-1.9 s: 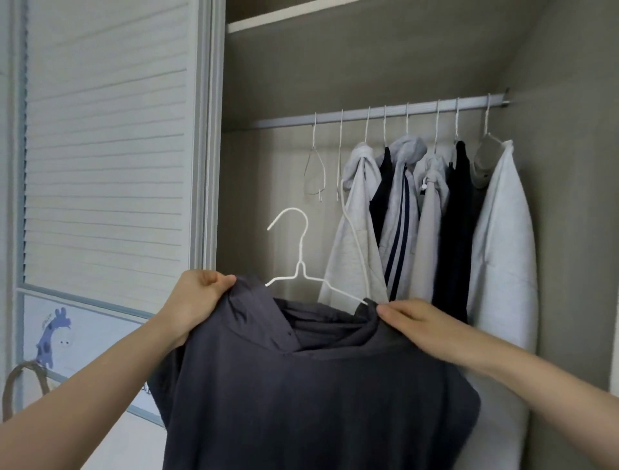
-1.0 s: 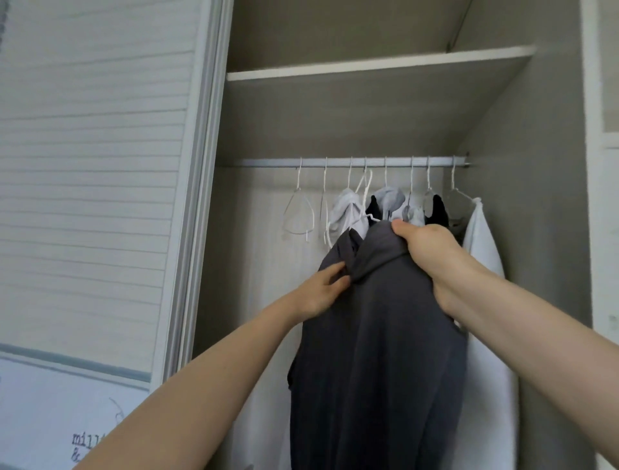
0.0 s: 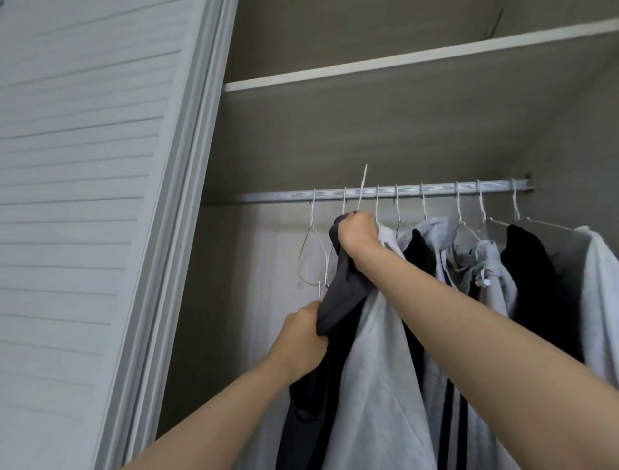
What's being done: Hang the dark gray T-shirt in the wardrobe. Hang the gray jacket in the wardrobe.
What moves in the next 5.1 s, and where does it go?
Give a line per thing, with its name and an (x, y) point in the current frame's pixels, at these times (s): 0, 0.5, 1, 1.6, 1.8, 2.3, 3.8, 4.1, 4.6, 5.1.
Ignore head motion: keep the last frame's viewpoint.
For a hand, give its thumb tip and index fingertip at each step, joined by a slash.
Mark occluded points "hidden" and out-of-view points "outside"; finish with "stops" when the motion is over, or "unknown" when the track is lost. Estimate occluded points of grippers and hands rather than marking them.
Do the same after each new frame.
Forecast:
dark gray T-shirt: (327, 349) (342, 349) (347, 400) (411, 446) stops
white wire hanger: (360, 205) (356, 219) (363, 219) (363, 219) (363, 219) hidden hidden hidden hidden hidden
left hand: (315, 335)/(329, 322) (329, 345)/(338, 345) (321, 385)/(320, 391) outside outside unknown
right hand: (350, 222)/(348, 223) (354, 246)/(354, 245) (363, 280)/(364, 242) (295, 464)/(301, 383) outside unknown

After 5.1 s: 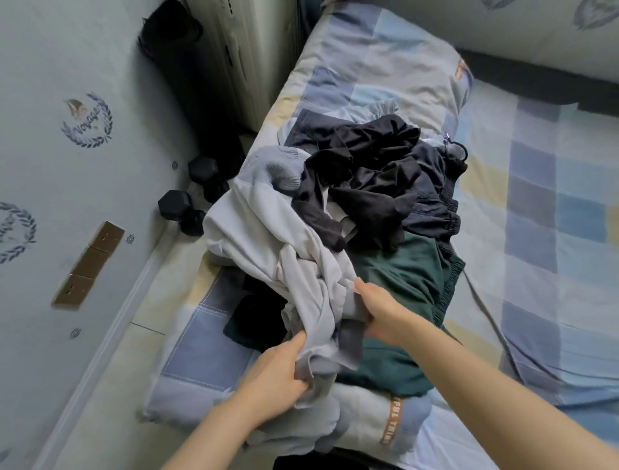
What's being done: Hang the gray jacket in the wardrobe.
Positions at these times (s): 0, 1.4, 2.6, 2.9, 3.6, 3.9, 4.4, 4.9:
right hand: (350, 284)/(344, 294) outside unknown

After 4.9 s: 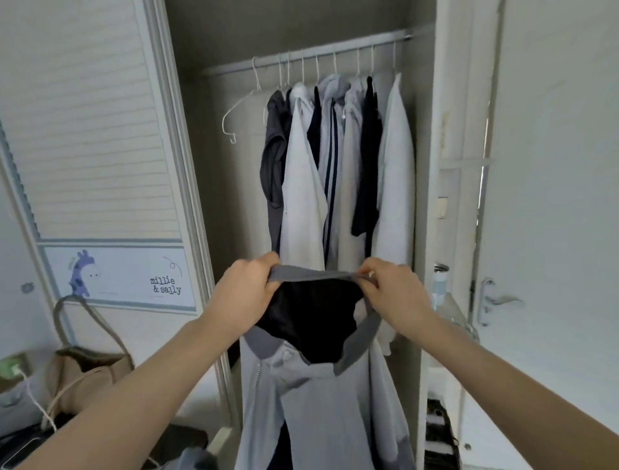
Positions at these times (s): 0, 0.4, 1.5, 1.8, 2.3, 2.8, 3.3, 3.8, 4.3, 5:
gray jacket: (319, 392) (329, 290) (266, 230) (237, 222) (221, 207) (220, 199) (229, 207) (224, 214) (236, 249) (241, 316)
white wire hanger: (280, 85) (280, 85) (280, 85) (280, 85) (280, 85) (282, 99) (279, 94) (274, 87) (279, 139) (294, 224)
left hand: (278, 273)/(270, 278) (281, 234)/(266, 234) (222, 182)/(224, 183) (231, 161)/(230, 178) (220, 166)/(222, 175) (228, 173)/(228, 179) (237, 177)/(233, 190) (231, 177)/(226, 191) (241, 190)/(239, 198) (234, 223)/(225, 236)
right hand: (354, 274)/(361, 278) (332, 178)/(329, 181) (275, 157)/(276, 160) (234, 175)/(240, 177) (232, 98)/(234, 96) (274, 105)/(280, 98) (272, 96)/(276, 97) (268, 88)/(267, 93) (283, 138)/(281, 144) (328, 206)/(326, 218)

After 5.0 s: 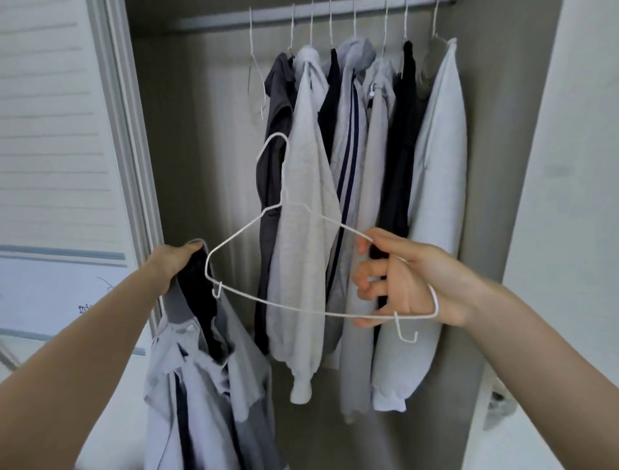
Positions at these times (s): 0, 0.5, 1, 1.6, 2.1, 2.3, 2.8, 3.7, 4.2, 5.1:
gray jacket: (208, 383) (208, 387) (232, 370) (237, 313) (246, 321) (239, 325) (219, 327) (235, 323) (263, 308) (274, 229)
white wire hanger: (300, 257) (272, 269) (271, 289) (293, 239) (289, 239) (265, 222) (199, 219) (223, 231) (254, 198) (247, 101)
left hand: (204, 241)/(190, 258) (229, 230)/(226, 253) (259, 229)/(258, 246) (262, 171)/(249, 192) (274, 174)/(242, 208) (236, 166)/(207, 208) (175, 200)/(158, 233) (226, 218)/(196, 240) (194, 219)/(159, 247) (221, 142)/(222, 142)
right hand: (367, 238)/(359, 256) (346, 256)/(344, 271) (324, 278)/(325, 295) (349, 247)/(340, 268) (300, 283)/(279, 274) (308, 332)/(315, 326) (331, 282)/(335, 282) (330, 211)/(302, 202) (322, 212)/(325, 175) (289, 118)/(290, 132)

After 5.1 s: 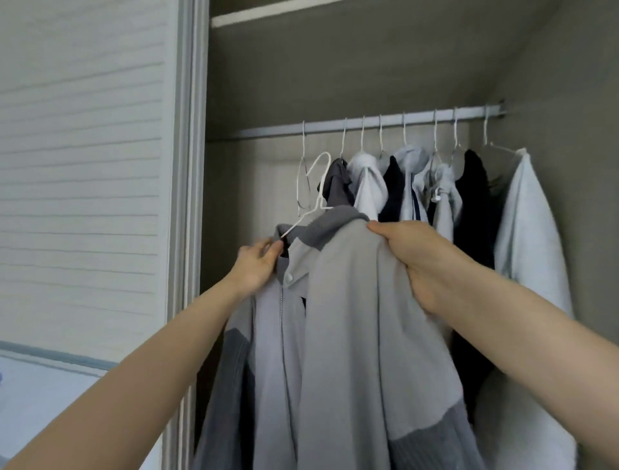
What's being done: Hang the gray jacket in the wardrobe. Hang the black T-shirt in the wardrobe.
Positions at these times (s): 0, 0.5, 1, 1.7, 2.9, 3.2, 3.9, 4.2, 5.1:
gray jacket: (339, 349) (312, 270) (293, 246) (305, 267) (282, 323) (307, 331) hidden hidden hidden
white wire hanger: (319, 205) (325, 117) (307, 119) (298, 141) (320, 150) (320, 150) hidden hidden hidden
right hand: (365, 224)/(360, 235) (335, 138)/(330, 144) (306, 138)/(305, 142) (302, 174)/(298, 171) (286, 264)/(291, 233) (252, 362)/(255, 308) unknown

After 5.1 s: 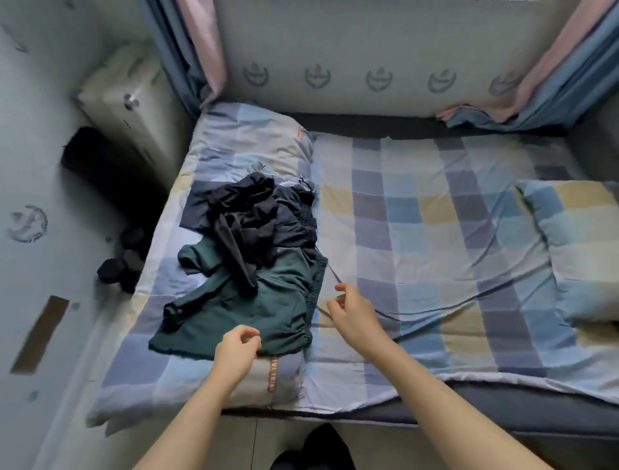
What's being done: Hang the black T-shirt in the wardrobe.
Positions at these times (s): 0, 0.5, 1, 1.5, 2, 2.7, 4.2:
black printed T-shirt: (242, 223) (242, 223) (254, 226) (252, 259) (250, 281) (399, 393) outside
left hand: (256, 342)/(261, 338) (242, 276)/(238, 272) (235, 265)/(236, 263) (185, 302)/(188, 300) (163, 308)/(166, 308) (421, 430)/(384, 396) unknown
right hand: (330, 297)/(334, 286) (273, 235)/(278, 241) (254, 233)/(253, 232) (281, 269)/(278, 271) (289, 275)/(277, 271) outside unknown

